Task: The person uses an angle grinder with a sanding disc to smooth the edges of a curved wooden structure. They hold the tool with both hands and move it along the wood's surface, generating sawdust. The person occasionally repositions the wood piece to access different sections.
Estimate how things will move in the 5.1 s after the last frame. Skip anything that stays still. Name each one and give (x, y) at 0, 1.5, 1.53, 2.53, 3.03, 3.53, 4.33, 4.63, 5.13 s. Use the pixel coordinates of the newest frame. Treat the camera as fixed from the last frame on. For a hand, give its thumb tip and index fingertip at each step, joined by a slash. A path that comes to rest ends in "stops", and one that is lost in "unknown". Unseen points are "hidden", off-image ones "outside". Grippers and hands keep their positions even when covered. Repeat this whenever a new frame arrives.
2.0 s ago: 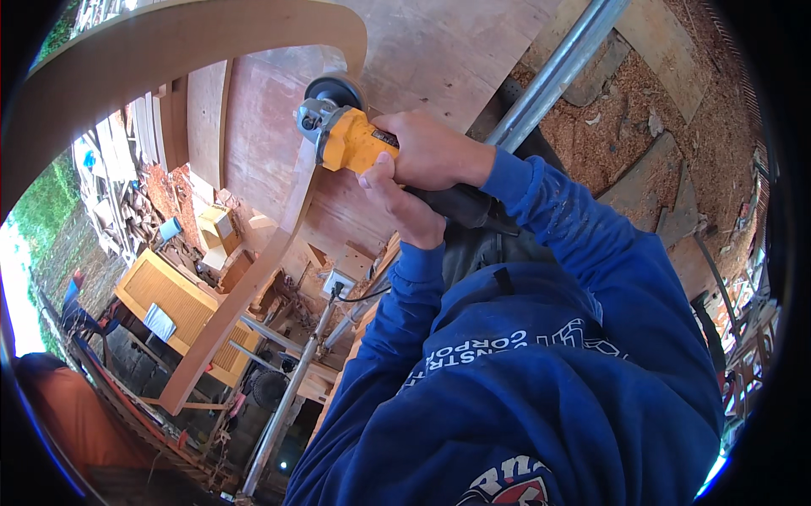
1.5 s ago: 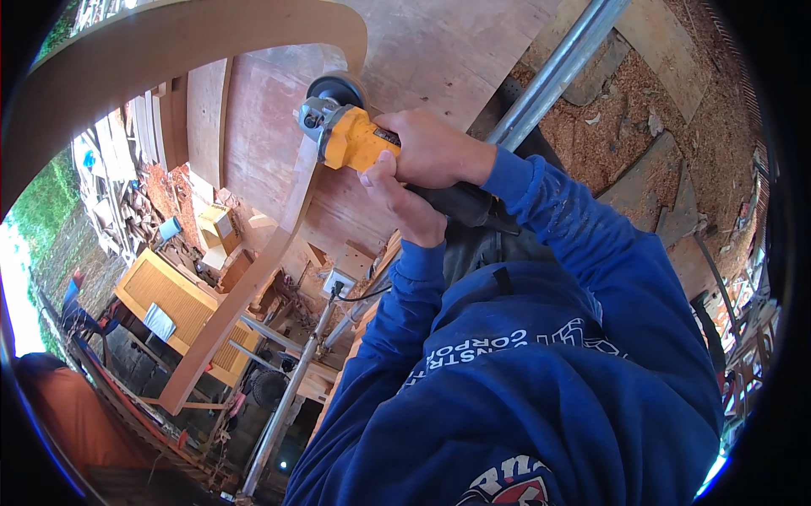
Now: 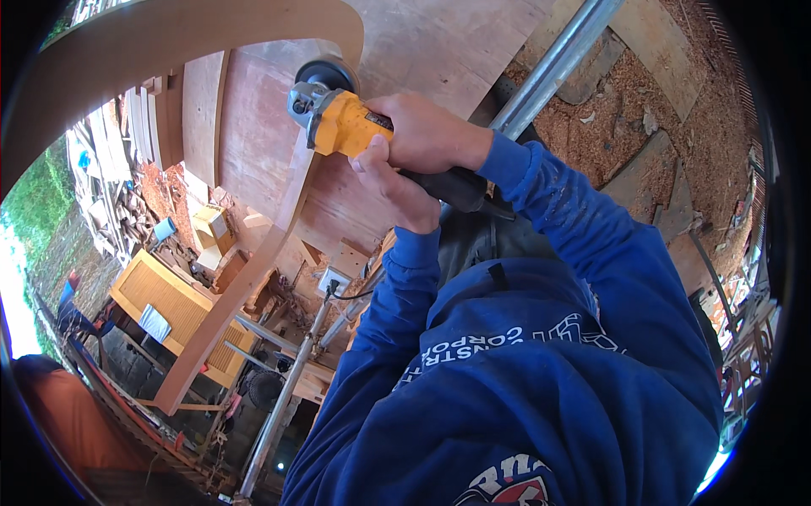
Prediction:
yellow angle grinder: (360, 130) (357, 116) (356, 116) (358, 143) (366, 162) (375, 124) (384, 127) (371, 158) (383, 114)
left hand: (367, 146)/(371, 127) (368, 129)/(371, 122) (367, 128)/(370, 122) (364, 160)/(375, 145) (361, 174)/(372, 142) (372, 130)/(377, 113) (381, 129)/(389, 125) (370, 156)/(377, 152) (382, 116)/(392, 112)
right hand: (365, 156)/(370, 129) (356, 140)/(355, 110) (356, 140)/(356, 111) (351, 171)/(357, 132) (366, 183)/(366, 147) (373, 147)/(379, 112) (383, 149)/(387, 123) (372, 173)/(373, 150) (384, 134)/(386, 113)

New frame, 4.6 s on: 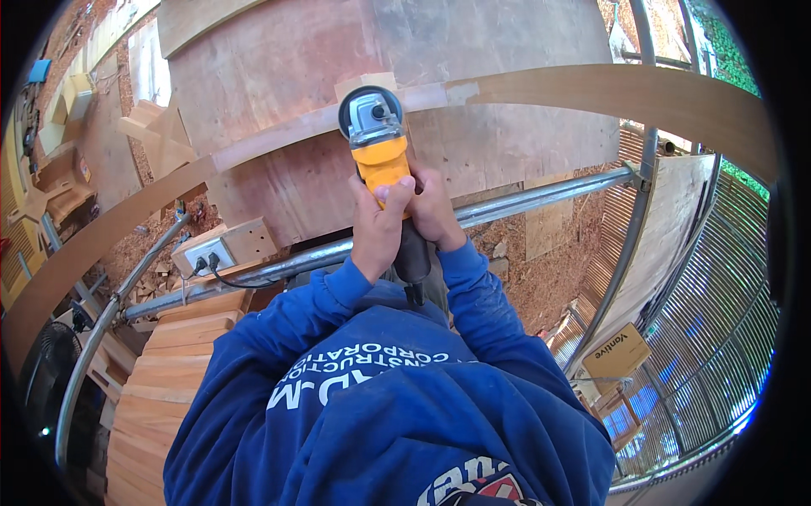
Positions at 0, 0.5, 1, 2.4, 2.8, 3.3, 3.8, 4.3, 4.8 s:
yellow angle grinder: (387, 175) (431, 154) (363, 190) (379, 168) (353, 177) (408, 165) (288, 198) (378, 172) (282, 198)
left hand: (404, 177)/(386, 171) (448, 163)/(428, 156) (391, 207)/(361, 178) (401, 232)/(368, 162) (382, 235)/(355, 183) (433, 224)/(395, 155) (334, 243)/(299, 206) (405, 231)/(361, 162) (325, 242)/(287, 200)
right hand: (384, 188)/(382, 166) (424, 170)/(422, 151) (361, 201)/(355, 178) (360, 182)/(365, 159) (336, 193)/(342, 170) (391, 176)/(395, 155) (275, 220)/(284, 191) (359, 182)/(365, 164) (265, 215)/(271, 189)

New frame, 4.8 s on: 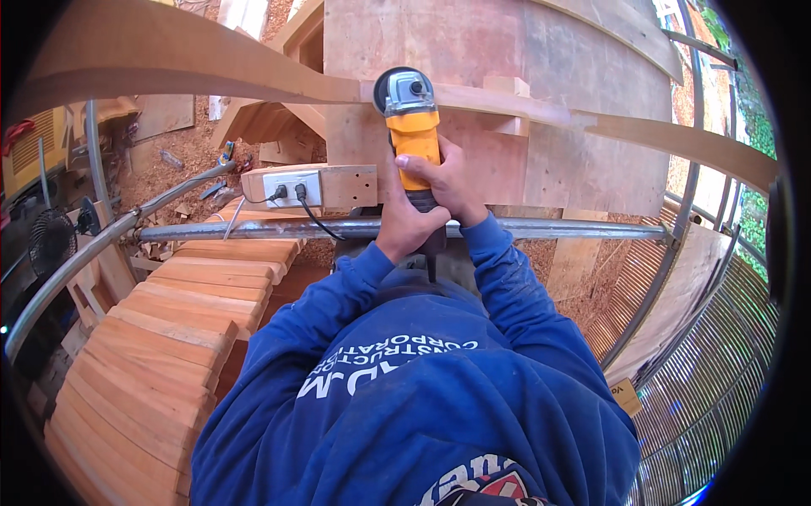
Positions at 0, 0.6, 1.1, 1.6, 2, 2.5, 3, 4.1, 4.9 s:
yellow angle grinder: (417, 151) (435, 155) (431, 147) (403, 135) (484, 149) (457, 146) (423, 144) (515, 165) (489, 166)
left hand: (444, 206)/(417, 156) (452, 214)/(430, 161) (449, 204)/(428, 153) (429, 189)/(402, 138) (495, 206)/(480, 152) (476, 205)/(456, 151) (446, 201)/(422, 152) (531, 214)/(514, 173) (514, 216)/(487, 172)
right hand: (402, 158)/(403, 140) (418, 163)/(421, 145) (416, 153)/(419, 139) (391, 142)/(392, 127) (472, 150)/(473, 139) (444, 152)/(446, 136) (411, 153)/(413, 137) (511, 176)/(509, 154) (481, 176)/(477, 155)

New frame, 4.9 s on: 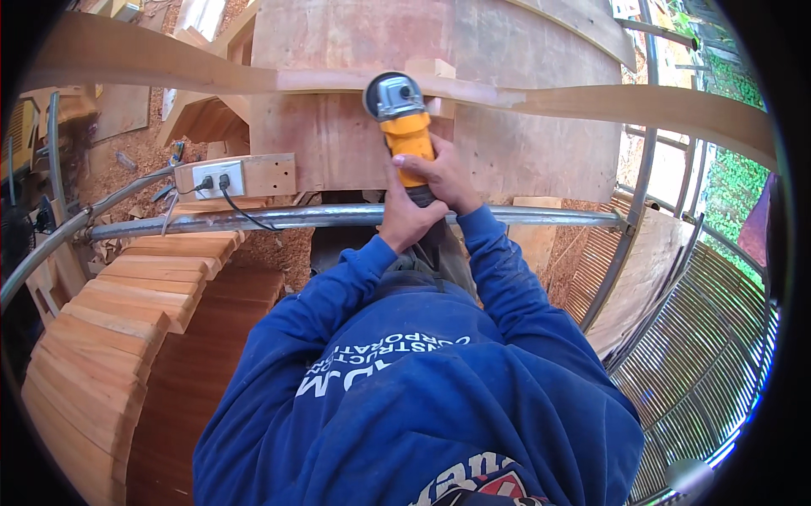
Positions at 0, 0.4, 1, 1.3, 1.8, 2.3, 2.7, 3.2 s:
yellow angle grinder: (411, 149) (378, 140) (489, 160) (514, 220) (526, 287) (545, 285) (564, 244) (577, 188)
curved U-shaped wooden piece: (397, 83) (397, 83) (397, 83) (397, 83) (400, 78) (454, 82) (501, 74) (538, 71)
left hand: (439, 200)/(411, 156) (405, 194)/(378, 149) (500, 222)/(486, 166) (289, 130)/(268, 109) (174, 73)/(195, 49) outside unknown
right hand: (399, 158)/(399, 138) (365, 149)/(368, 134) (476, 167)/(479, 151) (501, 234)/(504, 202) (513, 301)/(518, 271) (535, 293)/(538, 268) (559, 252)/(555, 230) (570, 192)/(565, 176)

